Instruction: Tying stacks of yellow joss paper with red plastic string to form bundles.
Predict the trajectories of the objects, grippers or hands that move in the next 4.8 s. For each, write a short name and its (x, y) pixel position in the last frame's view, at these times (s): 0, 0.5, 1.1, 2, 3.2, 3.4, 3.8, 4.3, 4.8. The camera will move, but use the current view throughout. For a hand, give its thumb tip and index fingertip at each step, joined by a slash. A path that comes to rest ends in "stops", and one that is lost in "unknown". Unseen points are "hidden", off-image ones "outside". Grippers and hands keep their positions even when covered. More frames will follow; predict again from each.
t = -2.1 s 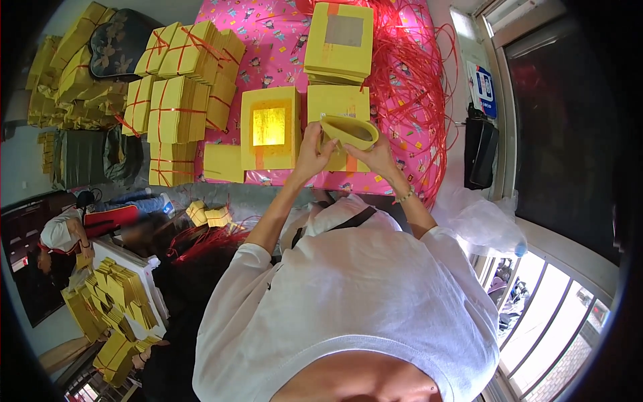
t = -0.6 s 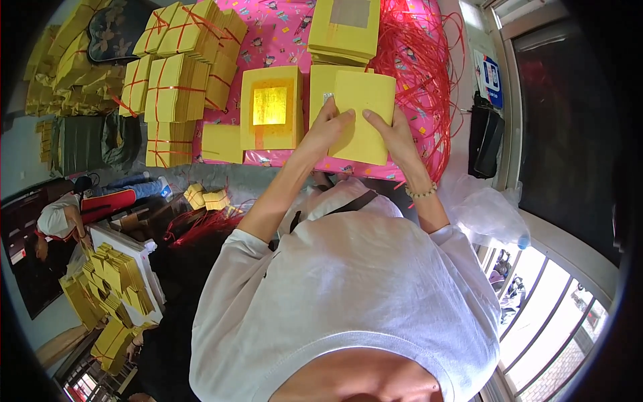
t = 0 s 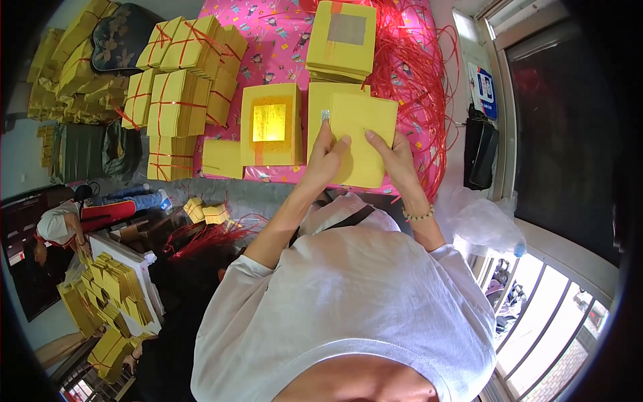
sheaf of yellow silver-foil joss paper: (361, 139) (370, 150) (373, 152) (370, 144) (391, 149) (410, 145) (399, 146) (412, 148) (412, 148)
sheaf of yellow silver-foil joss paper: (320, 105) (320, 105) (320, 105) (320, 105) (320, 105) (320, 105) (320, 105) (320, 105) (339, 126)
left hand: (349, 138)/(347, 119) (347, 143)/(347, 124) (344, 145)/(347, 130) (338, 137)/(340, 125) (335, 135)/(333, 121) (328, 145)/(324, 129) (335, 170)/(338, 152) (336, 170)/(335, 159) (337, 166)/(332, 162)
right hand: (369, 133)/(364, 128) (383, 120)/(375, 121) (384, 137)/(376, 142) (364, 163)/(358, 163) (401, 160)/(399, 154) (419, 158)/(417, 154) (410, 161)/(421, 159) (362, 171)/(364, 159) (363, 167)/(365, 162)

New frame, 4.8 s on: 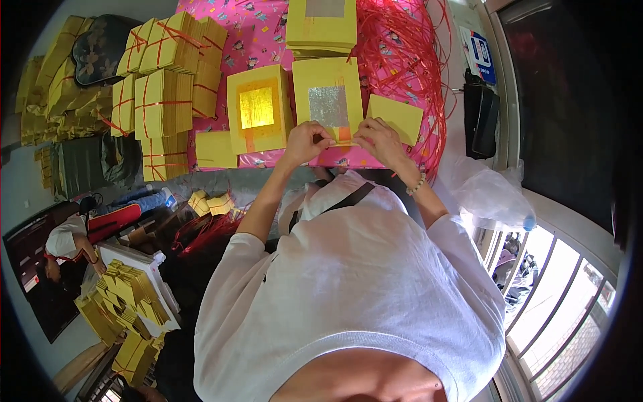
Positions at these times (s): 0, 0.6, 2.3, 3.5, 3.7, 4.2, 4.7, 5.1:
sheaf of yellow silver-foil joss paper: (328, 103) (326, 92) (355, 116) (363, 118) (363, 117) (360, 122) (355, 124) (356, 128)
left hand: (332, 144)/(326, 140) (328, 130)/(333, 118) (349, 108)/(350, 98) (352, 111)/(349, 95) (350, 110)/(348, 94) (346, 111)/(344, 95) stops
right hand: (358, 142)/(360, 137) (356, 126)/(357, 117) (360, 109)/(364, 97) (366, 116)/(366, 106) (366, 114)/(365, 106) (383, 98)/(374, 96) (383, 115)/(374, 118) (374, 129)/(367, 131)

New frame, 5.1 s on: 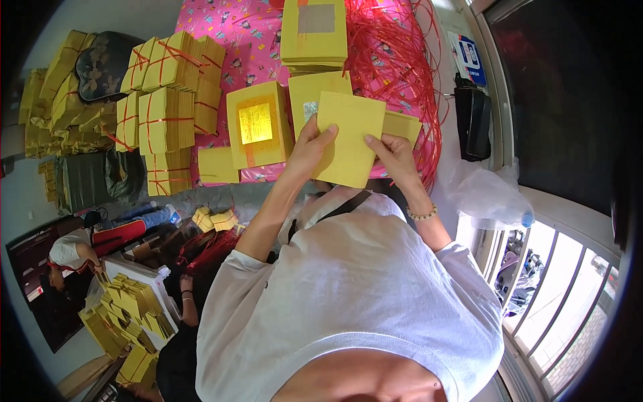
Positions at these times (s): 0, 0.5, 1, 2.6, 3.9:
sheaf of yellow silver-foil joss paper: (349, 138) (347, 133) (352, 122) (389, 128) (394, 130)
left hand: (336, 125)/(337, 112) (334, 123)/(334, 108) (324, 117)/(323, 105) (334, 154)/(336, 142) (325, 161)/(324, 145)
right hand: (367, 138)/(361, 141) (363, 148)/(356, 148) (356, 159)/(351, 161) (394, 140)/(397, 138) (353, 160)/(353, 145)

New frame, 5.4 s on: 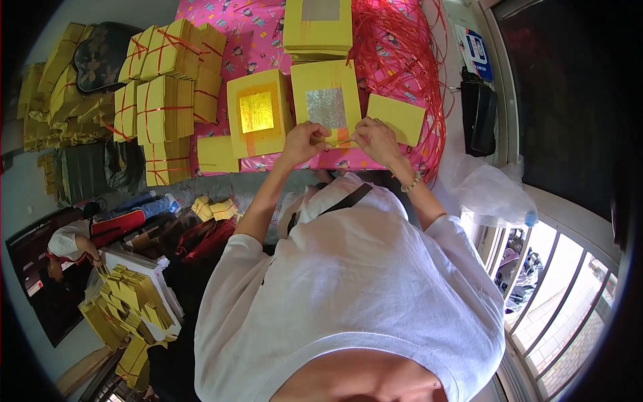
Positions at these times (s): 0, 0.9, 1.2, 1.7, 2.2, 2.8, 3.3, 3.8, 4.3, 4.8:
sheaf of yellow silver-foil joss paper: (327, 104) (346, 109) (349, 113) (348, 115) (351, 113) (357, 117) (353, 117) (350, 124) (348, 118) (349, 116)
left hand: (329, 148)/(325, 137) (330, 121)/(331, 104) (332, 120)/(322, 100) (337, 113)/(339, 97) (340, 110)/(341, 93) (345, 115)/(340, 98) (342, 113)/(338, 96) (340, 117)/(338, 99) (340, 111)/(340, 97) (340, 109)/(341, 96)
right hand: (355, 138)/(357, 136) (347, 128)/(351, 99) (345, 129)/(346, 110) (354, 111)/(353, 99) (360, 108)/(359, 97) (363, 115)/(362, 103) (364, 110)/(360, 102) (372, 97)/(367, 95) (367, 112)/(363, 110) (365, 124)/(360, 124)

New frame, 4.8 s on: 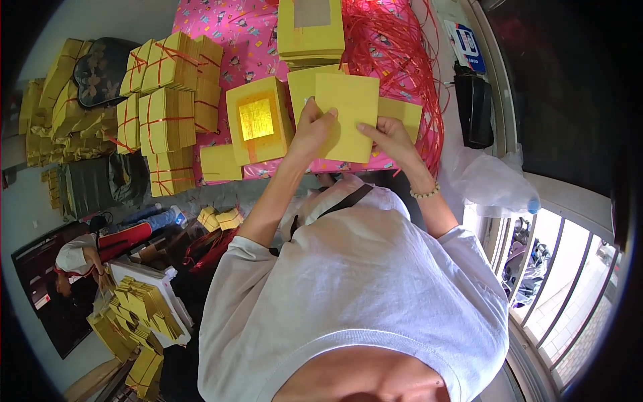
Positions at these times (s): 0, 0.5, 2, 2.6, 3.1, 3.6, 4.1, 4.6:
sheaf of yellow silver-foil joss paper: (346, 117) (336, 107) (404, 124) (394, 116) stops
sheaf of yellow silver-foil joss paper: (301, 91) (301, 91) (301, 91) (301, 91) (301, 91) (301, 91) (301, 91) (319, 103)
left hand: (336, 110)/(336, 98) (328, 104)/(324, 91) (361, 110)/(357, 91) (361, 140)/(367, 127) (373, 150)/(375, 139) (358, 154)/(364, 137) (331, 154)/(329, 138) (330, 148)/(327, 143)
right hand: (361, 124)/(356, 124) (359, 137)/(355, 136) (418, 140)/(416, 138) (405, 133)/(408, 132) (405, 131)/(414, 130) (398, 130)/(405, 119) (358, 150)/(355, 136) (357, 142)/(358, 138)

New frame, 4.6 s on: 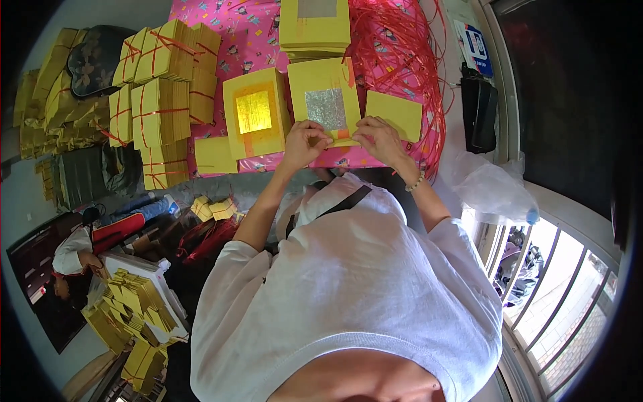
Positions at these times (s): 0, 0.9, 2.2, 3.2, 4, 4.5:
sheaf of yellow silver-foil joss paper: (325, 103) (324, 103) (353, 116) (365, 119) (363, 119) (362, 127)
left hand: (330, 144)/(327, 138) (329, 142)/(325, 138) (345, 128)/(327, 96) (355, 116)/(349, 99) (352, 112)/(350, 94) (347, 118)/(347, 96)
right hand: (358, 139)/(358, 135) (357, 136)/(358, 133) (346, 136)/(348, 111) (368, 115)/(367, 105) (377, 102)/(369, 98) (388, 99)/(380, 99)

